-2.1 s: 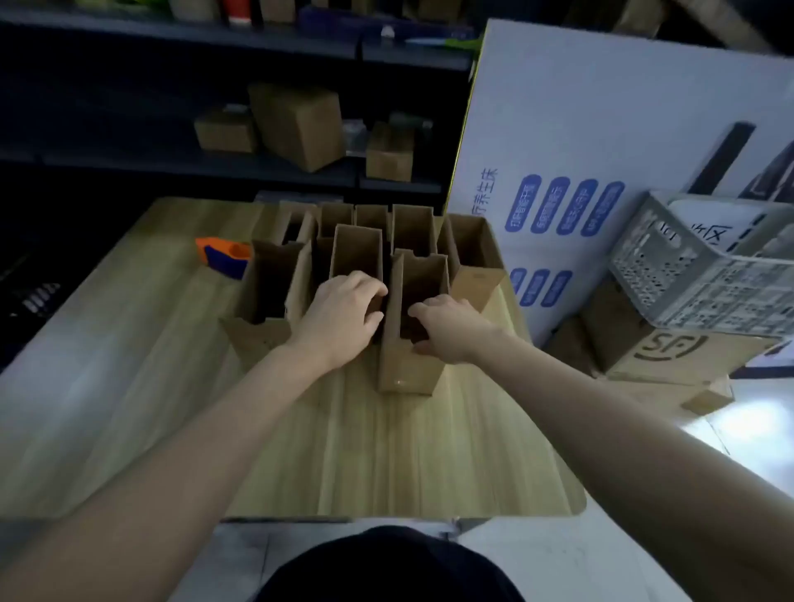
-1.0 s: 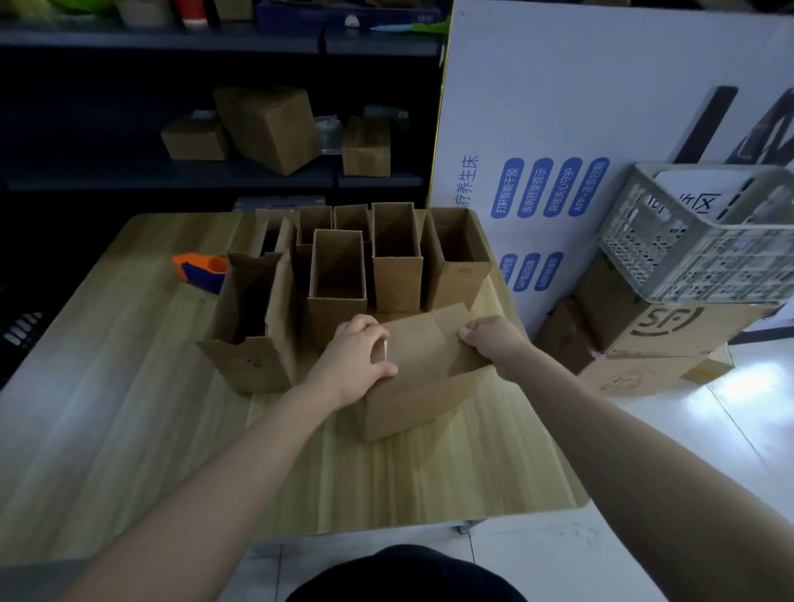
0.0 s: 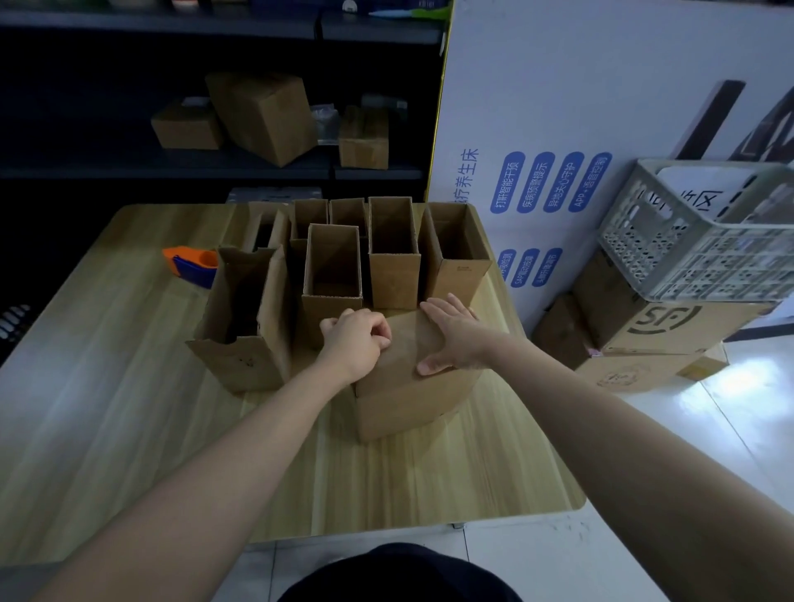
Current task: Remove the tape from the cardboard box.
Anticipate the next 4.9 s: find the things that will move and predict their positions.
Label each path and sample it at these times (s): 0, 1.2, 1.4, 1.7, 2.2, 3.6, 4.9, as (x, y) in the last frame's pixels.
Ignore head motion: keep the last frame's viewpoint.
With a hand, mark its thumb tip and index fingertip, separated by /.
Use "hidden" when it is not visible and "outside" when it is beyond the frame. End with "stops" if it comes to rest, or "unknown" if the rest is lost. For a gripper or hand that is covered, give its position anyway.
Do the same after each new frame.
wide brown cardboard box with notched flaps: (416, 376) (432, 347) (443, 351) (461, 367) (454, 374) (454, 371) (450, 360)
strip of clear tape: hidden (403, 308) (415, 306) (447, 310) (390, 325) (303, 345) (299, 373)
left hand: (387, 332)/(391, 338) (402, 307)/(386, 317) (416, 310)/(402, 319) (441, 314)/(441, 324) (374, 327)/(376, 330) (300, 349)/(300, 339) (314, 385)/(311, 373)
right hand: (416, 367)/(421, 300) (436, 351)/(447, 261) (446, 359)/(457, 268) (464, 372)/(470, 285) (470, 393)/(480, 310) (447, 384)/(464, 304) (333, 374)/(325, 353)

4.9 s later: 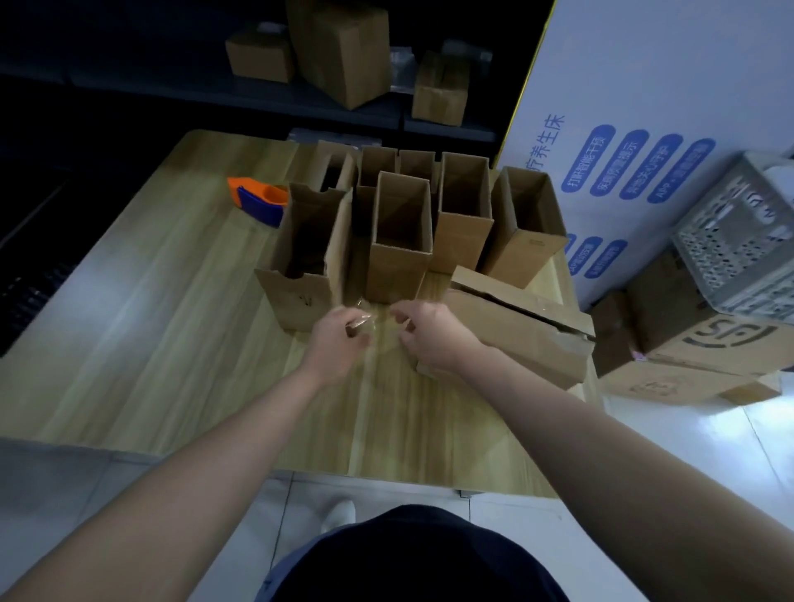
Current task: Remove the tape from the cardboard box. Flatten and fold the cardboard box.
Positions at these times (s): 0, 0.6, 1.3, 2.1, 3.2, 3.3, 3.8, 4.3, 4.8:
wide brown cardboard box with notched flaps: (515, 335) (515, 335) (515, 335) (515, 335) (504, 348) (505, 349) (505, 346) (484, 311) (481, 302)
strip of clear tape: (363, 319) (360, 286) (333, 286) (279, 341) (289, 334) stops
left hand: (370, 334)/(368, 322) (360, 295)/(370, 279) (337, 300)/(340, 282) (251, 352)/(267, 346) (485, 327)/(478, 289) (482, 333)/(479, 295) (481, 325)/(464, 320) (461, 292)/(429, 273) (437, 281)/(423, 286)
right hand: (396, 326)/(388, 304) (374, 276)/(365, 275) (339, 292)/(336, 285) (345, 290)/(334, 283) (524, 317)/(542, 295) (526, 316)/(543, 296) (541, 316)/(546, 298) (532, 268)/(531, 274) (516, 287)/(570, 259)

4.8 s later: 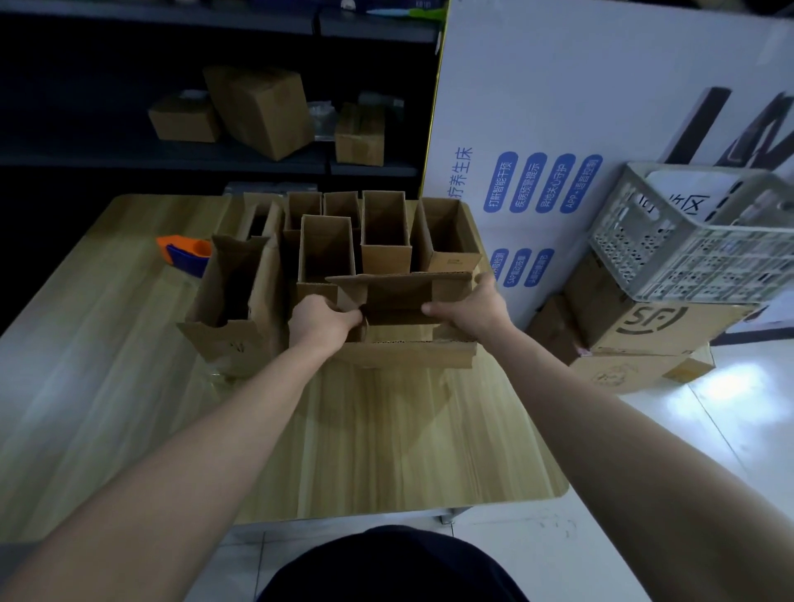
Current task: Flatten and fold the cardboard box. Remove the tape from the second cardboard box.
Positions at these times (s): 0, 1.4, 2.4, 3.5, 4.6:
wide brown cardboard box with notched flaps: (403, 323) (437, 405) (423, 419) (427, 407) (431, 428)
narrow brown cardboard box: (326, 256) (326, 256) (326, 256) (326, 256) (314, 276)
left hand: (357, 310)/(346, 315) (373, 326)/(380, 321) (382, 395)/(365, 353) (370, 382)/(384, 356) (286, 276)/(266, 237)
right hand: (427, 305)/(476, 273) (446, 352)/(478, 355) (468, 399)/(484, 363) (467, 367)/(458, 355) (315, 232)/(322, 227)

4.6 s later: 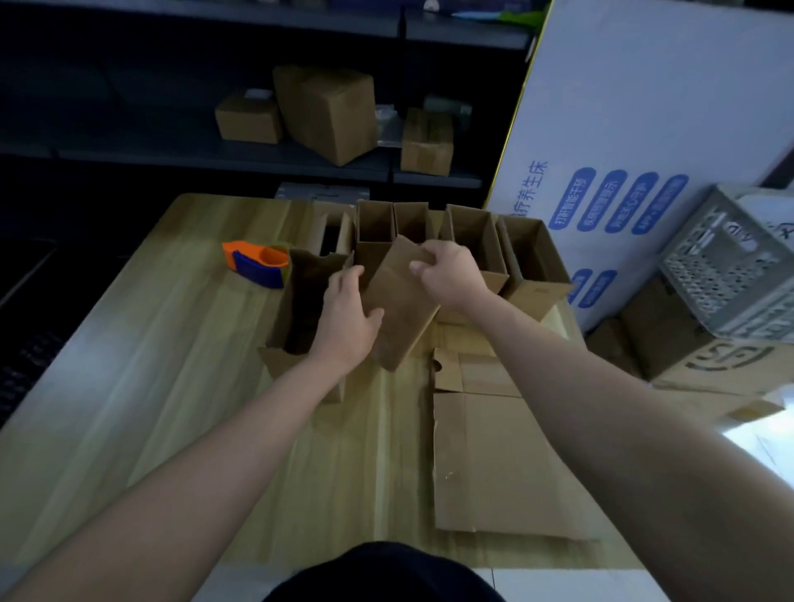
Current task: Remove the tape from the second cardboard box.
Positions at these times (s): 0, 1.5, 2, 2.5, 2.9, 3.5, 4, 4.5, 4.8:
narrow brown cardboard box: (399, 302) (501, 389) (500, 388) (501, 389) (501, 389) (492, 382) (503, 395) (499, 391) (499, 388)
strip of clear tape: hidden hidden hidden hidden hidden (457, 383) (468, 344) (479, 340) (485, 334)
left hand: (381, 304)/(360, 260) (454, 381)/(455, 387) (451, 370)/(453, 379) (458, 365)/(458, 361) (459, 368)/(462, 369) (442, 360)/(446, 364) (451, 324)/(442, 313) (460, 321)/(449, 314) (469, 316)/(458, 312)
right hand: (412, 258)/(415, 251) (551, 334)/(539, 340) (549, 333)/(539, 340) (553, 335)/(543, 341) (553, 336)/(545, 340) (558, 332)/(552, 338) (473, 399)/(463, 296) (476, 389)/(479, 313) (482, 382)/(486, 311)

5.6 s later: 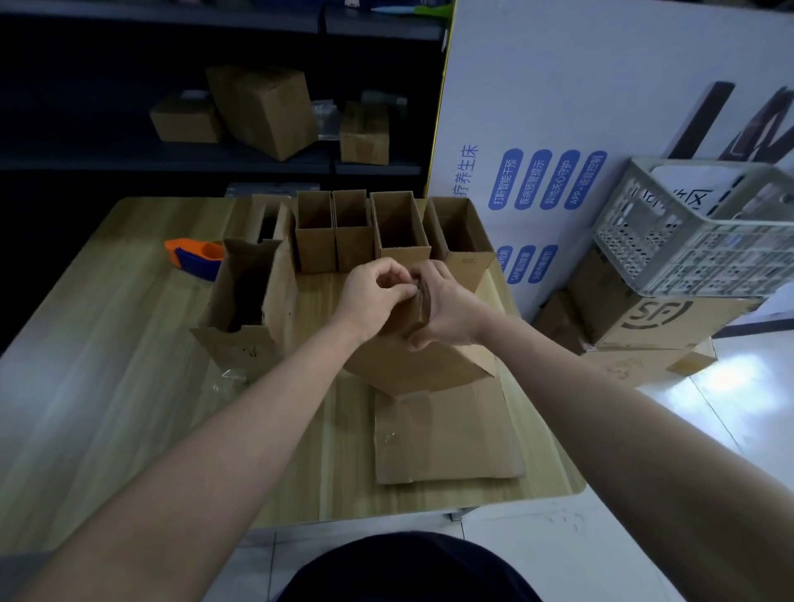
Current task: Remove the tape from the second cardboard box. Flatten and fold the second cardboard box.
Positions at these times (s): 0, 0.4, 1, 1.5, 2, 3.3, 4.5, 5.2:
narrow brown cardboard box: (418, 348) (417, 351) (414, 338) (435, 355) (448, 328) (315, 261) (312, 289) (352, 353)
strip of clear tape: (418, 295) (407, 305) (388, 305) (408, 316) (348, 291) (215, 377) (222, 392) (222, 392)
left hand: (413, 283)/(414, 281) (382, 283)/(387, 287) (374, 266)/(364, 280) (401, 305)/(405, 306) (308, 285)/(310, 278) (185, 384)/(197, 375) (233, 410)/(239, 412) (329, 313)/(311, 273)
right hand: (403, 342)/(405, 273) (407, 347)/(408, 288) (438, 347)/(448, 290) (439, 373)/(447, 298) (462, 350)/(465, 275) (325, 306)/(373, 230) (310, 330)/(377, 265) (343, 368)/(400, 307)

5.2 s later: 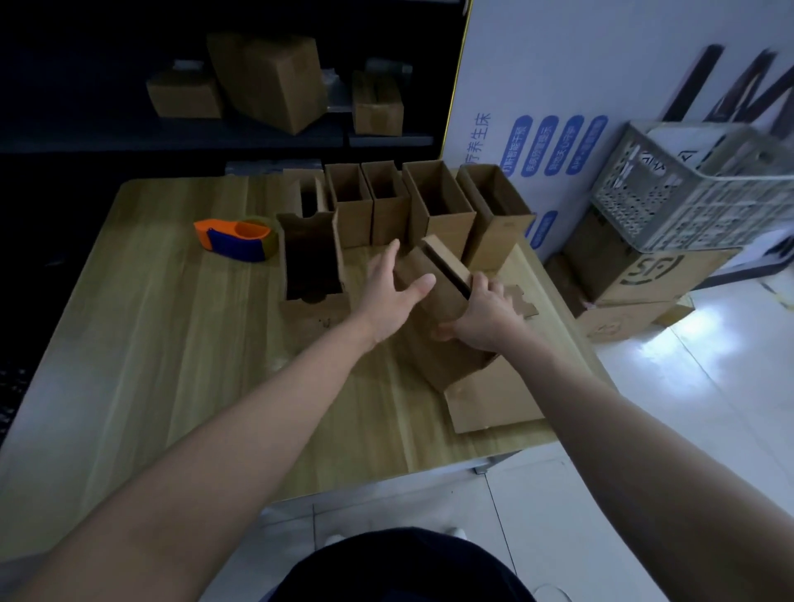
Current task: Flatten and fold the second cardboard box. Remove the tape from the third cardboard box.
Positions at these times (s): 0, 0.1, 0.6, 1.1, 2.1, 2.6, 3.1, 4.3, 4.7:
narrow brown cardboard box: (443, 313) (441, 324) (447, 322) (445, 306) (419, 320) (426, 357) (406, 388) (430, 373) (433, 374)
left hand: (431, 274)/(398, 239) (439, 277)/(401, 251) (399, 302)/(377, 270) (383, 260)/(377, 279) (384, 285)/(371, 270) (373, 328)/(349, 313) (367, 367)/(339, 349) (397, 382)/(384, 338) (370, 345)/(372, 331)
right hand: (433, 327)/(475, 268) (431, 333)/(466, 281) (458, 272)/(461, 294) (454, 246)/(457, 238) (431, 318)/(414, 309) (446, 341)/(463, 339) (459, 376)/(458, 375) (468, 367)/(458, 336) (423, 314)/(416, 301)

